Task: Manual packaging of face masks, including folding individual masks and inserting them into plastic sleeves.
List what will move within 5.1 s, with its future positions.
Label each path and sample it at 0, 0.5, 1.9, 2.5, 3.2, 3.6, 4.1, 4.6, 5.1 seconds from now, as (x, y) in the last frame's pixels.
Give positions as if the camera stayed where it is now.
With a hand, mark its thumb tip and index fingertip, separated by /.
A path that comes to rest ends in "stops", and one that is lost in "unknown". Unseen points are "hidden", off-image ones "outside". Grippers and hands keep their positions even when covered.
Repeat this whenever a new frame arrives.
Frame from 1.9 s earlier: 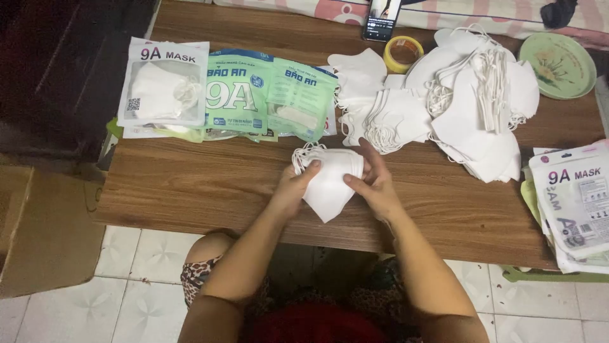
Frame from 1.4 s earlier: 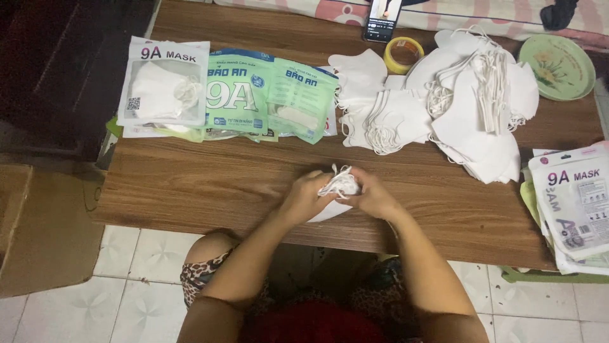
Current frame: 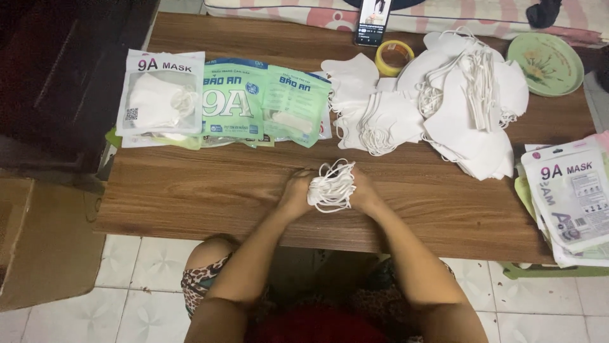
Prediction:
stack of white folded masks: (332, 188) (333, 189) (251, 140) (210, 155) (335, 183) (343, 184) (392, 149) (387, 152) (342, 175)
white 9A MASK plastic pouch: (570, 195) (570, 195) (586, 181) (322, 198) (301, 182) (301, 182) (293, 191) (284, 191) (284, 193)
left hand: (325, 193)/(320, 181) (325, 190)/(324, 179) (273, 159)/(276, 146) (247, 163)/(248, 161) (329, 196)/(330, 188) (335, 212)/(329, 186) (317, 203)/(302, 177) (330, 195)/(324, 184) (321, 186)/(309, 163)
right hand: (333, 193)/(341, 172) (337, 194)/(342, 178) (567, 164)/(560, 161) (366, 199)/(367, 199) (344, 206)/(341, 176) (347, 193)/(347, 175) (393, 159)/(405, 141) (387, 157)/(395, 143) (345, 175)/(349, 157)

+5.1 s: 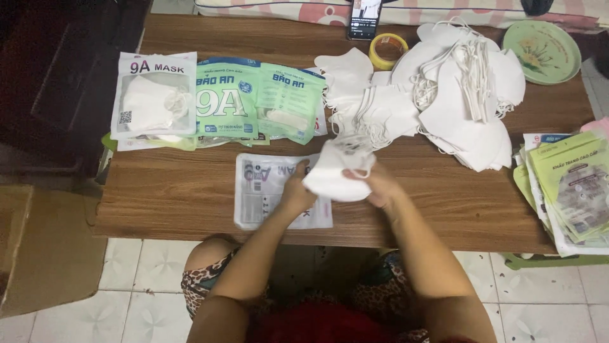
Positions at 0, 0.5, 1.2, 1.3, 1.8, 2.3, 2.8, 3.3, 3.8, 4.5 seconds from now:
stack of white folded masks: (340, 171) (334, 177) (329, 181) (330, 181) (327, 184) (306, 188) (326, 182) (331, 183) (311, 165) hidden
white 9A MASK plastic pouch: (283, 191) (282, 192) (280, 198) (280, 198) (280, 197) (307, 196) (338, 191) (343, 188) (323, 163) (279, 131)
left hand: (320, 184)/(307, 160) (317, 182)/(309, 166) (303, 183)/(305, 156) (300, 182)/(304, 157) (314, 186)/(309, 153) (339, 205)/(348, 178) (322, 177)/(319, 160) (319, 195)/(317, 183) (301, 172)/(297, 167) (251, 165)/(247, 139)
right hand: (342, 171)/(346, 153) (332, 185)/(332, 170) (328, 187)/(329, 179) (329, 188)/(329, 181) (319, 198)/(318, 186) (331, 186)/(330, 178) (370, 200)/(368, 193) (363, 157)/(362, 155) (389, 136)/(387, 133) (378, 154)/(382, 147)

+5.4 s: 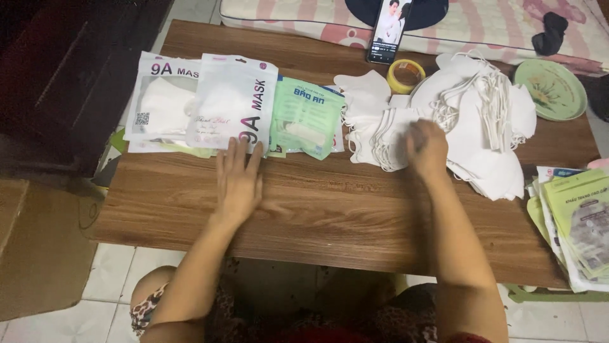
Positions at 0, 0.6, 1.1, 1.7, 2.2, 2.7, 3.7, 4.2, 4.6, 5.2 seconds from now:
fanned stack of white masks: (385, 138) (366, 181) (376, 187) (377, 193) (375, 194) (378, 193) (391, 197) stops
small bunch of white masks: hidden hidden hidden hidden hidden hidden (341, 210) (338, 205) (338, 207) (354, 218)
left hand: (255, 175)/(260, 144) (310, 194)/(315, 179) (328, 206)/(331, 191) (338, 206)/(337, 194) (334, 206)/(336, 195) (336, 200)/(336, 188) (331, 187)/(336, 185) (328, 183)/(332, 181) (329, 184)/(333, 182) (338, 188)/(343, 188)
right hand: (408, 135)/(412, 122) (374, 185)/(387, 155) (387, 186)/(396, 155) (389, 184)/(390, 161) (388, 191)/(397, 161) (389, 181)/(393, 171) (378, 186)/(395, 157) (379, 189)/(390, 167) (380, 188)/(393, 165) (361, 206)/(362, 201)

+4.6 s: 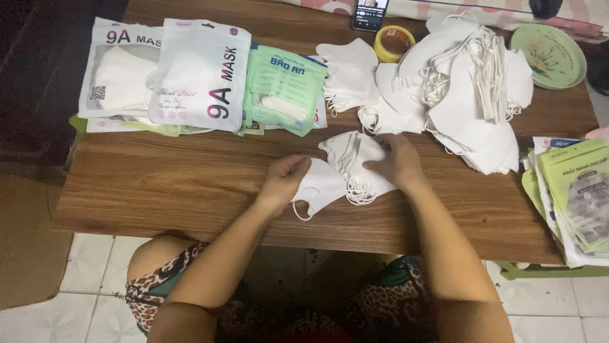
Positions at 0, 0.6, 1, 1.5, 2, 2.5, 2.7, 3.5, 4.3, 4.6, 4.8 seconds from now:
small bunch of white masks: (319, 187) (335, 198) (335, 199) (318, 170) (313, 170) (314, 172) (314, 171) (312, 170) (329, 195) (334, 199) (334, 199)
left hand: (308, 162)/(313, 160) (317, 166)/(324, 166) (320, 171)/(329, 169) (306, 158)/(314, 152) (300, 155)/(304, 151) (301, 155)/(307, 153) (302, 155)/(309, 152) (300, 154)/(307, 153) (319, 166)/(324, 164) (321, 171)/(327, 169) (323, 170)/(328, 168)
right hand: (365, 166)/(379, 141) (344, 185)/(345, 179) (341, 186)/(343, 183) (362, 160)/(363, 157) (368, 162)/(381, 140) (370, 167)/(380, 147) (370, 169)/(378, 152) (370, 168)/(372, 148) (342, 180)/(343, 174) (337, 181)/(339, 179) (335, 182)/(337, 179)

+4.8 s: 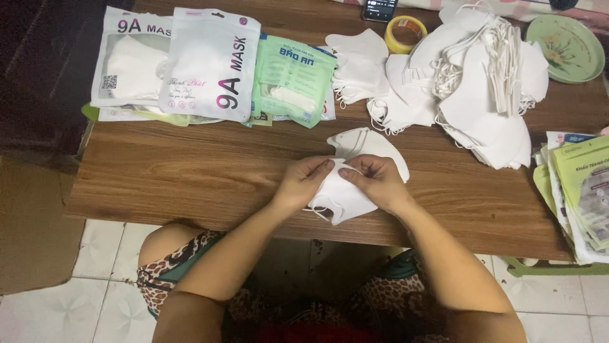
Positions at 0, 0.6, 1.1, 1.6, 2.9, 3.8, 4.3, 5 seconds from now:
small bunch of white masks: (341, 192) (340, 194) (336, 182) (336, 181) (334, 174) (332, 173) (330, 172) (318, 162)
left hand: (330, 163)/(335, 161) (334, 166)/(335, 161) (325, 159)/(328, 155) (324, 156)/(328, 154) (319, 154)/(320, 150) (316, 152)/(319, 148) (315, 150)/(318, 147) (309, 146)/(311, 142)
right hand: (342, 175)/(344, 172) (341, 175)/(342, 172) (342, 172)/(346, 166) (343, 172)/(348, 167) (358, 150)/(358, 151) (363, 163)/(384, 134) (365, 164)/(385, 134) (381, 147)/(385, 142)

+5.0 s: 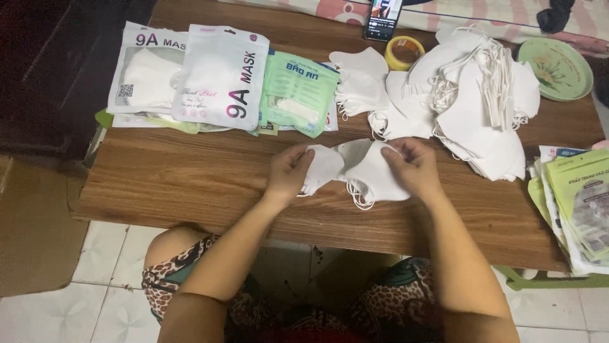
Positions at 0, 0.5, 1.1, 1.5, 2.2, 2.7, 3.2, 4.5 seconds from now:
small bunch of white masks: (321, 168) (329, 188) (340, 195) (332, 179) (321, 164) (320, 164) (320, 171) (331, 180)
single white folded mask: (378, 175) (348, 192) hidden hidden hidden hidden hidden hidden
left hand: (312, 152)/(314, 148) (328, 167)/(330, 162) (333, 170)/(332, 164) (322, 158)/(324, 153) (306, 143)/(309, 139) (305, 145)/(308, 139) (316, 155)/(315, 149) (323, 159)/(327, 155)
right hand: (381, 154)/(385, 149) (347, 174)/(351, 168) (342, 174)/(346, 171) (338, 176)/(344, 167) (374, 167)/(390, 143) (381, 158)/(384, 146) (361, 163)/(363, 158) (339, 174)/(354, 146)

